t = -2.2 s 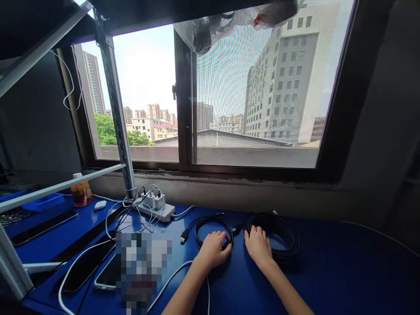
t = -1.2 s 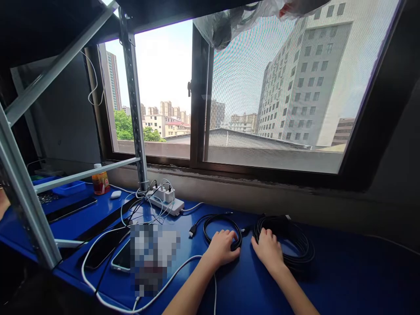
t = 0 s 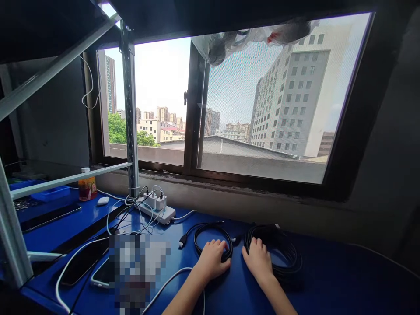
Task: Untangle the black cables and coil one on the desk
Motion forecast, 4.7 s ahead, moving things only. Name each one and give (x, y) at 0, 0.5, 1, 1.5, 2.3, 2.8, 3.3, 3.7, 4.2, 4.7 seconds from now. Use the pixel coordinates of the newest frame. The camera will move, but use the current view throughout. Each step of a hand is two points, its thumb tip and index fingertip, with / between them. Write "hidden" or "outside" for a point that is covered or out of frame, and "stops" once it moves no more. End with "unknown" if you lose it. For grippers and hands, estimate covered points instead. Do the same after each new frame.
black cable with connectors: (267, 241) (267, 241) (267, 241) (267, 241) (267, 241) (267, 241) (267, 241) (268, 240) (267, 233) (261, 227)
right hand: (247, 245)/(250, 240) (246, 245)/(249, 240) (247, 245)/(250, 240) (244, 242)/(247, 239) (245, 239)/(249, 238) (244, 241)/(248, 240) (244, 241)/(248, 242) (244, 240)/(248, 241) (251, 233)/(249, 232) (242, 234)/(237, 232)

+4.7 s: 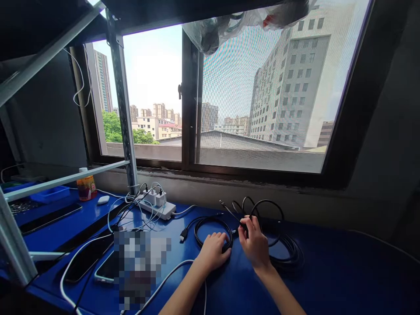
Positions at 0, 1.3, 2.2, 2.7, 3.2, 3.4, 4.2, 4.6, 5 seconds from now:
black cable with connectors: (260, 219) (253, 219) (287, 198) (285, 192) (275, 201) (260, 195) (220, 199) (234, 208) (239, 194)
left hand: (228, 250)/(227, 243) (229, 250)/(228, 242) (225, 234)/(226, 231) (276, 188)/(268, 219) (287, 190)/(281, 204) (267, 172)/(264, 186) (232, 159)/(227, 173) (236, 159)/(244, 174) (236, 162)/(245, 174)
right hand: (241, 226)/(237, 225) (238, 222)/(235, 223) (258, 172)/(257, 167) (290, 162)/(293, 161) (284, 166)/(290, 167) (264, 161)/(262, 164) (222, 187)/(233, 214) (231, 180)/(235, 201) (246, 172)/(245, 178)

